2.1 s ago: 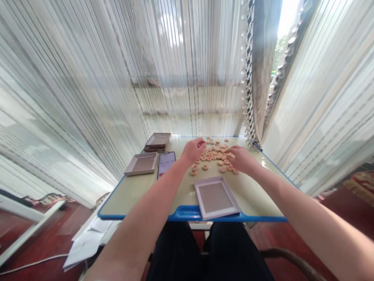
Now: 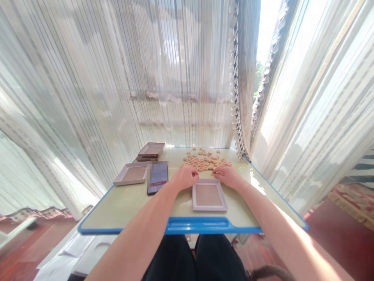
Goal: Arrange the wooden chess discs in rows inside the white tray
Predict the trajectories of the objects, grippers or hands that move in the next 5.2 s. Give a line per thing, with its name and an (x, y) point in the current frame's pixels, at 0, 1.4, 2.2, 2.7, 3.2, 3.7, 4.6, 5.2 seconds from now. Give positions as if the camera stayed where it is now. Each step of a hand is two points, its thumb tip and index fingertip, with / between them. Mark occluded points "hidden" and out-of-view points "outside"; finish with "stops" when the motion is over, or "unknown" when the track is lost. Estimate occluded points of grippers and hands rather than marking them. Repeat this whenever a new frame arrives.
white square tray: (209, 195) (209, 195) (213, 196) (213, 197) (203, 193) (201, 189) stops
left hand: (196, 176)/(198, 178) (196, 173)/(196, 175) (198, 174)/(195, 174) (203, 179)/(198, 177) (193, 176)/(199, 177) (191, 174)/(197, 176) (194, 172)/(196, 175) (204, 171)/(204, 177)
right hand: (214, 174)/(212, 173) (217, 175)/(211, 176) (218, 168)/(217, 169) (217, 168)/(212, 167) (217, 171)/(217, 173) (216, 171)/(216, 171) (218, 168)/(213, 166) (216, 173)/(214, 172)

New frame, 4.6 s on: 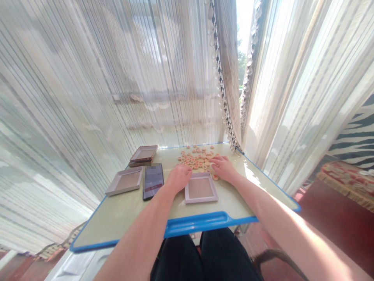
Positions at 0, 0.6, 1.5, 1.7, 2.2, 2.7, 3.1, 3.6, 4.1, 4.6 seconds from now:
left hand: (189, 171)/(192, 174) (198, 169)/(199, 175) (195, 169)/(192, 170) (195, 168)/(193, 170) (187, 158)/(187, 159) (174, 166)/(179, 164) (174, 172)/(177, 170) (177, 174)/(180, 172) (178, 171)/(178, 172) (179, 167)/(180, 167)

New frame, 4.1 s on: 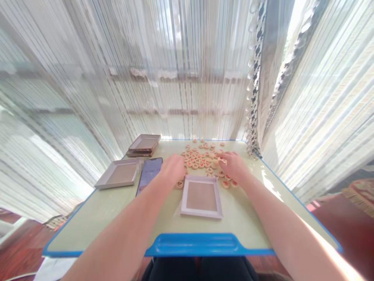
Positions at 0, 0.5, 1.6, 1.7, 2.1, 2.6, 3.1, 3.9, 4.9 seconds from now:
left hand: (181, 169)/(182, 169) (182, 164)/(184, 163) (180, 165)/(177, 172) (180, 165)/(176, 172) (181, 159)/(183, 159) (184, 162)/(188, 162) (185, 164)/(187, 167) (194, 165)/(198, 167) (197, 165)/(199, 170)
right hand: (222, 162)/(217, 160) (221, 160)/(219, 158) (215, 161)/(211, 157) (213, 161)/(208, 159) (215, 162)/(211, 162) (215, 163)/(213, 164) (221, 161)/(215, 159) (217, 163)/(214, 164) (221, 159)/(219, 161)

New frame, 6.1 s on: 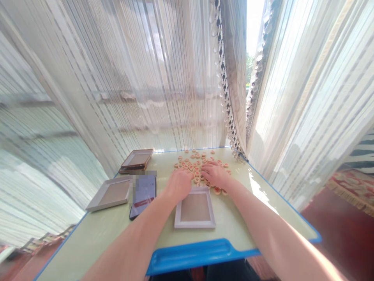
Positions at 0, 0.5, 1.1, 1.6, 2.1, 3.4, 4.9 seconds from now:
left hand: (187, 179)/(193, 181) (189, 178)/(194, 180) (190, 178)/(193, 181) (192, 177)/(193, 182) (193, 178)/(194, 183) (189, 188)/(187, 192) (194, 172)/(194, 174)
right hand: (204, 171)/(201, 170) (212, 168)/(208, 168) (214, 168)/(210, 168) (214, 166)/(210, 162) (215, 170)/(209, 168) (206, 173)/(207, 175) (202, 172)/(201, 166)

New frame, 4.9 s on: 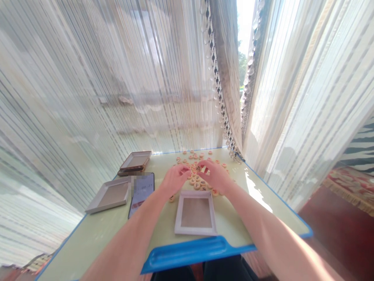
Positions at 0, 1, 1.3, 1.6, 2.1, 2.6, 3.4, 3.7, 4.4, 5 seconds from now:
white square tray: (196, 212) (196, 212) (196, 212) (192, 220) (190, 205) (188, 209) (186, 213) stops
round wooden chess disc: hidden hidden (205, 180) (206, 180) (206, 179) (196, 191) (194, 196) stops
left hand: (191, 172)/(191, 174) (187, 174)/(183, 183) (187, 177)/(187, 182) (195, 198)/(194, 197) (188, 185)/(188, 190) (188, 189)/(190, 193) (186, 192)/(189, 197) (186, 193)/(190, 197) (184, 192)/(188, 197) (188, 194)/(189, 195)
right hand: (199, 172)/(198, 167) (205, 176)/(203, 173) (205, 182)/(203, 181) (207, 184)/(203, 181) (208, 184)/(205, 181) (197, 195)/(198, 192) (198, 199)/(195, 197) (198, 198)/(196, 196) (201, 181)/(199, 181) (206, 179)/(202, 178)

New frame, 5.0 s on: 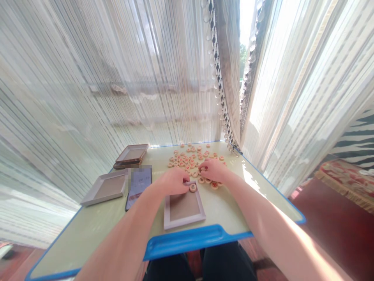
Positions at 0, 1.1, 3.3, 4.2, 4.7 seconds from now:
round wooden chess disc: hidden (199, 162) (195, 192) stops
right hand: (203, 172)/(200, 171) (200, 166)/(199, 162) (199, 196)/(193, 192) (197, 187)/(192, 189) (197, 183)/(193, 184)

